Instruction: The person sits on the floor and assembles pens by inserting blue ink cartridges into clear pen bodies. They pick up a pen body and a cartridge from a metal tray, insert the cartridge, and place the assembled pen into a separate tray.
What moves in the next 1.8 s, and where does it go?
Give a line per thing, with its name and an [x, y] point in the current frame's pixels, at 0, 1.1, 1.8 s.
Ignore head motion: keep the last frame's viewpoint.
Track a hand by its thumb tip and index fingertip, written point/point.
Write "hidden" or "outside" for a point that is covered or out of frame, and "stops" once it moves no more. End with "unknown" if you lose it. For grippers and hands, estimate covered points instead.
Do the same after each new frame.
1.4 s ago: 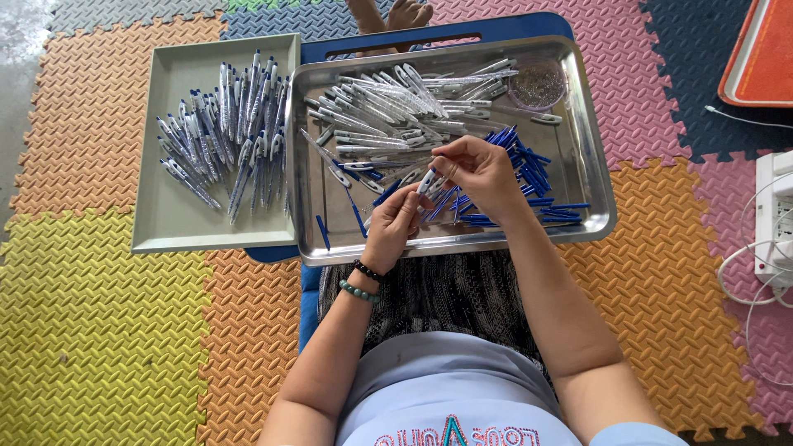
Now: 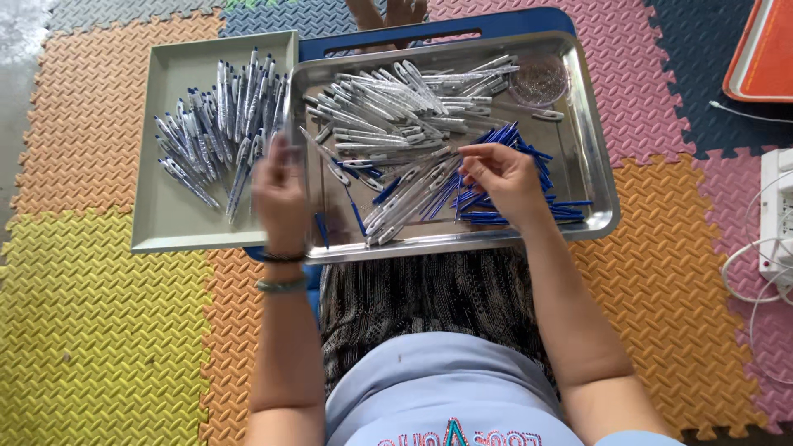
left hand: [292, 164]/[284, 142] [324, 161]/[326, 146] [346, 163]/[348, 155]
right hand: [466, 160]/[462, 150] [375, 197]/[374, 200] [425, 153]/[430, 144]

